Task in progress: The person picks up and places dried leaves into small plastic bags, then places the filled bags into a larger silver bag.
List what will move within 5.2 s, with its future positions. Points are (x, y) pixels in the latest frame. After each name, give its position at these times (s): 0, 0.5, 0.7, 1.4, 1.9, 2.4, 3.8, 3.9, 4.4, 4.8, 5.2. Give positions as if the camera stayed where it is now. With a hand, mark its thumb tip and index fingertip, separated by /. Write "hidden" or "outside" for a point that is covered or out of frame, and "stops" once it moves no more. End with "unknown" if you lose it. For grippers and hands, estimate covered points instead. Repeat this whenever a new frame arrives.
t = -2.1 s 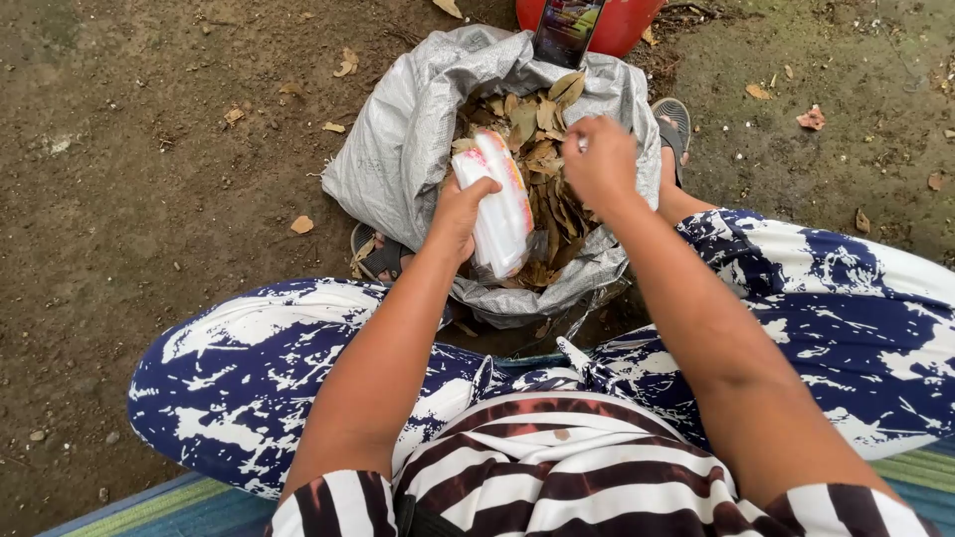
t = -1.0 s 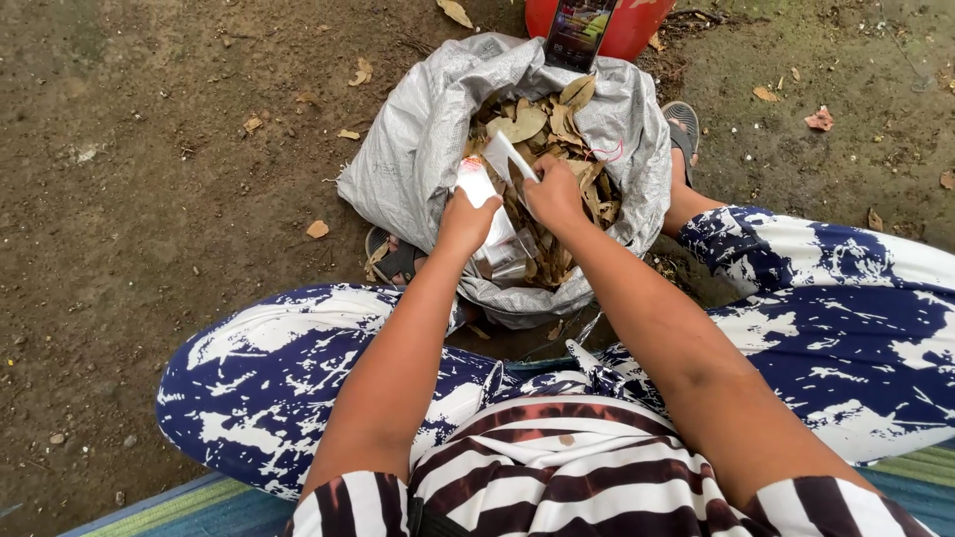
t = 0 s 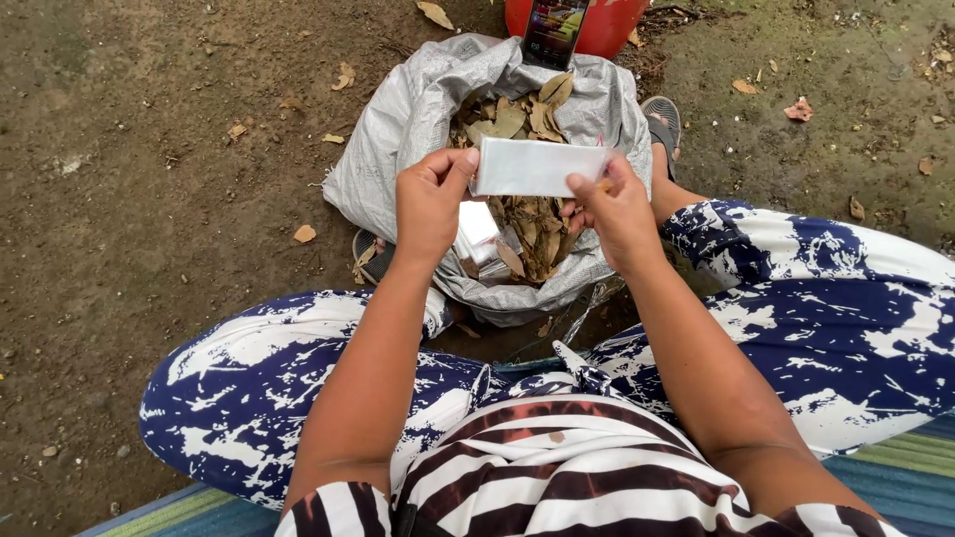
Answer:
bunch of long white plastic bags: (537, 167) (542, 162) (541, 163) (617, 180) (519, 211) hidden (466, 221) stops
clear printed plastic wrapper: (543, 167) (538, 164) (531, 165) (547, 188) (507, 224) (544, 210) (474, 140) (485, 189) (489, 180) (487, 170) (485, 155)
left hand: (469, 152)/(478, 158) (475, 149)/(483, 160) (479, 149)/(483, 159) (535, 207)/(541, 228) (534, 232)/(523, 260) (511, 202)/(509, 220) (399, 147)/(414, 144) (439, 166)/(438, 171) (438, 161)/(444, 167) (443, 156)/(443, 161) (498, 167)/(453, 107)
right hand: (572, 176)/(582, 158) (591, 164)/(575, 169) (586, 157)/(568, 158) (569, 173)/(524, 178) (520, 207)/(491, 206) (523, 210)/(518, 195) (568, 164)/(549, 160) (559, 174)/(540, 172) (530, 178)/(514, 185) (531, 175)/(528, 183) (536, 178)/(525, 190)

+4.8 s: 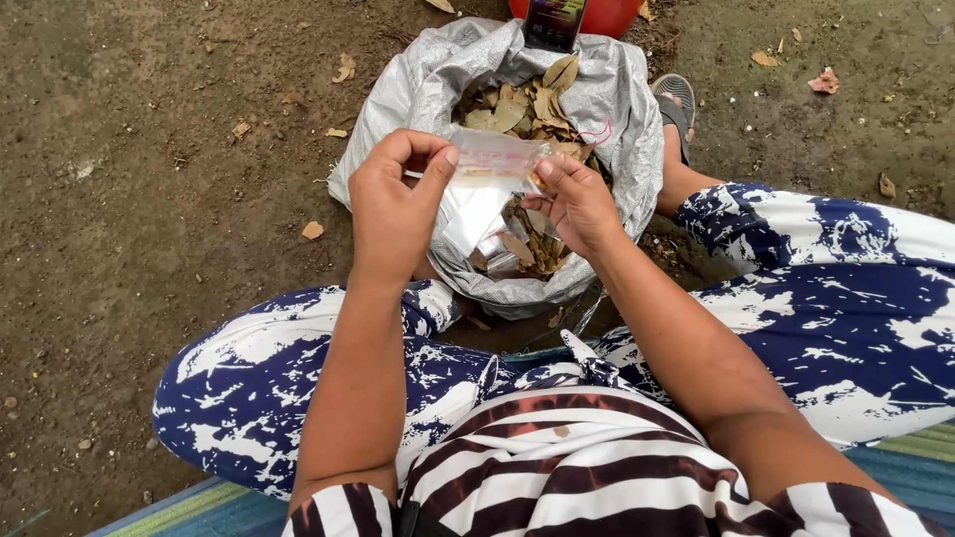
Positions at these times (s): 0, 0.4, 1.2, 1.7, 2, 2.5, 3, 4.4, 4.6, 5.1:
clear printed plastic wrapper: (497, 161) (494, 145) (446, 145) (441, 143) (440, 136) (437, 146) (467, 151) (540, 164) (546, 163) (491, 134)
left hand: (449, 149)/(450, 155) (505, 161)/(459, 97) (419, 124)/(438, 105) (425, 125)/(443, 106) (484, 144)/(484, 158) (533, 205)/(518, 193) (555, 213)/(542, 224) (488, 174)/(495, 171) (483, 176)/(486, 175) (445, 144)/(450, 151)
right hand: (543, 163)/(540, 171) (548, 166)/(537, 179) (562, 161)/(558, 147) (550, 164)/(538, 155) (535, 172)/(527, 167) (520, 194)/(504, 160) (543, 193)/(515, 174) (561, 158)/(570, 150) (575, 149)/(584, 145) (695, 85)/(695, 97)

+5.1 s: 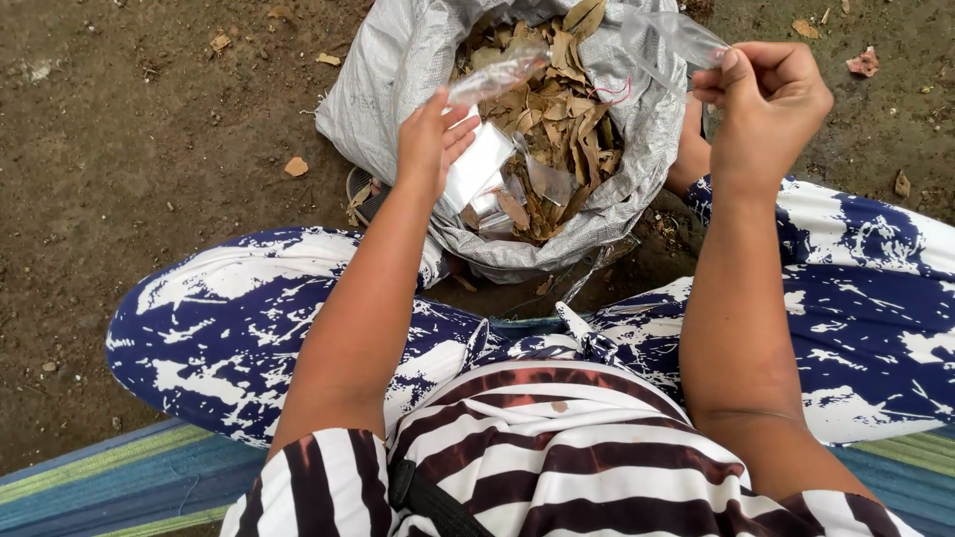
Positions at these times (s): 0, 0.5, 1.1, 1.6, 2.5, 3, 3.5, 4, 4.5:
bunch of long white plastic bags: (477, 164) (489, 162) (503, 177) (506, 182) (378, 106) (258, 85) hidden (464, 134) (324, 144)
clear printed plastic wrapper: (495, 81) (513, 56) stops
small folded stack of white plastic bags: hidden hidden hidden hidden hidden (485, 141) (542, 127) (545, 129) (549, 132)
left hand: (443, 86)/(449, 96) (480, 183)/(456, 159) (523, 170)/(527, 144) (517, 170)/(520, 164) (446, 80)/(476, 83) (343, 51)/(377, 28) (380, 47)/(419, 33) (518, 144)/(510, 81) (454, 88)/(481, 82)
right hand: (732, 46)/(730, 61) (575, 180)/(575, 160) (546, 124)/(549, 116) (509, 122)/(528, 125) (588, 105)/(583, 94) (557, 175)/(549, 169) (577, 106)/(607, 57) (561, 98)/(547, 102) (458, 244)/(432, 243)

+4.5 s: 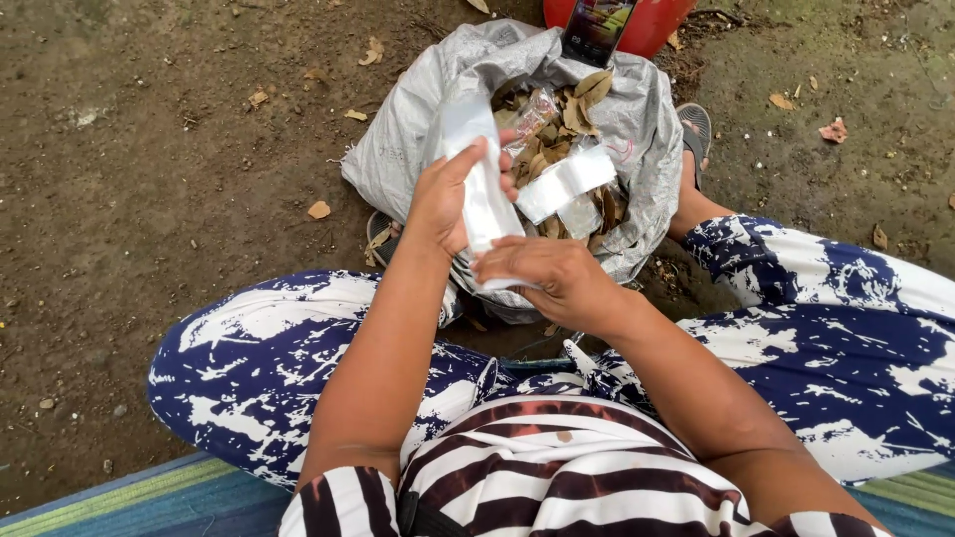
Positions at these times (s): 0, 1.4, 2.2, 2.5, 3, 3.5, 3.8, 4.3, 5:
bunch of long white plastic bags: (482, 186) (531, 249) (515, 235) (493, 195) (532, 254) (513, 241) (515, 244) (522, 235) (501, 187)
left hand: (487, 143)/(509, 139) (522, 204)/(533, 242) (499, 194)/(501, 205) (511, 200)/(515, 212) (521, 203)/(527, 216) (507, 195)/(515, 212) (511, 195)/(520, 213) (506, 188)/(518, 207) (501, 182)/(513, 204)
right hand: (495, 279)/(472, 278) (541, 179)/(544, 209) (551, 170)/(520, 197) (495, 212)/(517, 243) (540, 169)/(548, 191) (515, 217)/(526, 233) (512, 225)/(526, 241) (531, 175)/(544, 201) (484, 229)/(496, 236)

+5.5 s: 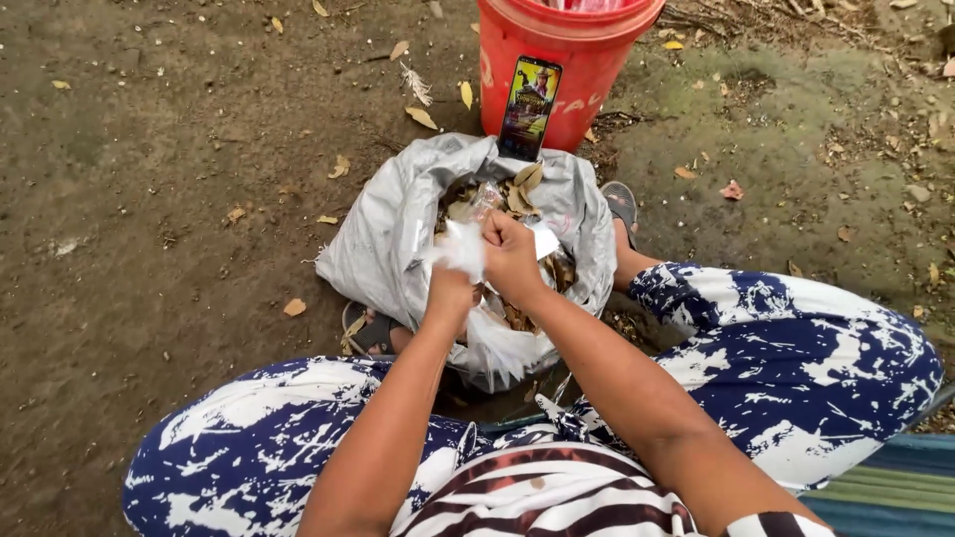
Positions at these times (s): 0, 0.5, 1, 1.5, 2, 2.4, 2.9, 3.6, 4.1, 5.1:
bunch of long white plastic bags: (477, 298) (472, 262) (477, 295) (467, 270) (472, 297) (397, 228) (354, 238) (355, 234) (437, 260) (466, 302)
clear printed plastic wrapper: (485, 201) (485, 201) (485, 201) (485, 201) (485, 201) (485, 201) (473, 225) (488, 149) hidden hidden
flat folded stack of white plastic bags: hidden hidden hidden hidden hidden hidden hidden hidden (478, 257) (491, 224)
clear printed plastic wrapper: hidden hidden hidden hidden hidden hidden hidden hidden (478, 249) (498, 224)
left hand: (465, 247)/(478, 268) (453, 247)/(468, 268) (454, 249)/(466, 272) (462, 256)/(473, 274) (438, 243)/(442, 237) (402, 218)/(398, 200) (324, 209)/(344, 187) (328, 199)/(342, 184) (422, 236)/(444, 229) (435, 219)/(438, 219)
right hand: (473, 236)/(497, 248) (448, 303)/(461, 320) (489, 236)/(505, 253) (447, 288)/(463, 309) (478, 220)/(483, 242) (468, 275)/(468, 277) (474, 274)/(487, 253) (445, 295)/(452, 290) (481, 265)/(482, 262) (566, 211)/(551, 206)

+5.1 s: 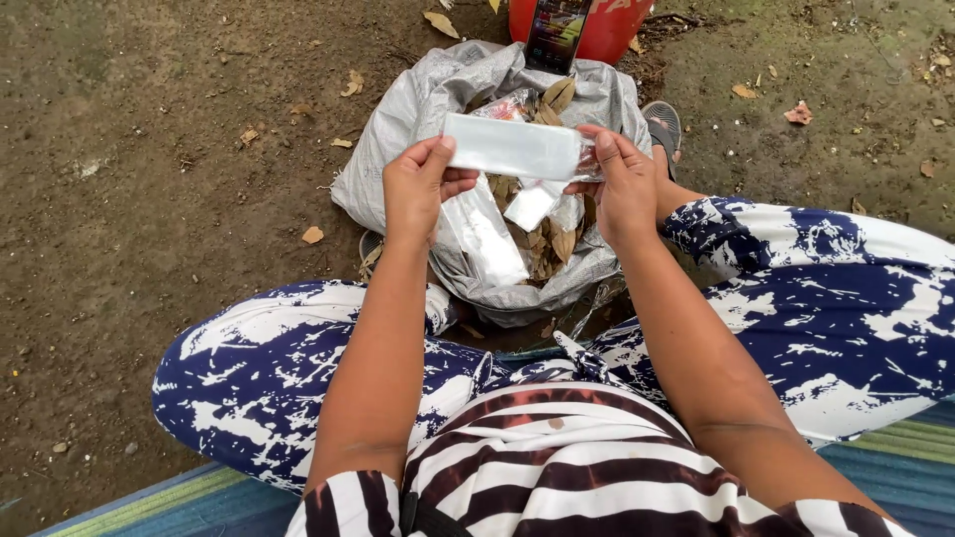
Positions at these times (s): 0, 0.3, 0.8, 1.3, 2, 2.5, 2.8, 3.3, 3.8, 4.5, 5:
flat folded stack of white plastic bags: (513, 148) (534, 164) (570, 154) (517, 175) (503, 228) (502, 227) (502, 227) (502, 227) (502, 227) (502, 227) hidden
clear printed plastic wrapper: (522, 149) (524, 165) (552, 145) (525, 98) (490, 134) (433, 159) (429, 146) (438, 147) (443, 129) (443, 136) (453, 160)
left hand: (451, 142)/(455, 143) (476, 163)/(467, 192) (557, 134)/(525, 161) (500, 44)/(449, 104) (469, 139)/(466, 138) (439, 152)/(410, 124) (409, 134)/(409, 141) (419, 135)/(418, 141) (479, 190)/(470, 230) (490, 175)/(491, 182) (520, 212)/(521, 221)
right hand: (602, 134)/(585, 128) (603, 135)/(582, 134) (570, 140)/(520, 160) (527, 183)/(524, 183) (538, 195)/(533, 160) (519, 184)/(509, 174) (538, 163)/(530, 150) (538, 155)/(531, 151) (528, 161)/(541, 154) (498, 181)/(494, 170) (498, 221)/(501, 185)

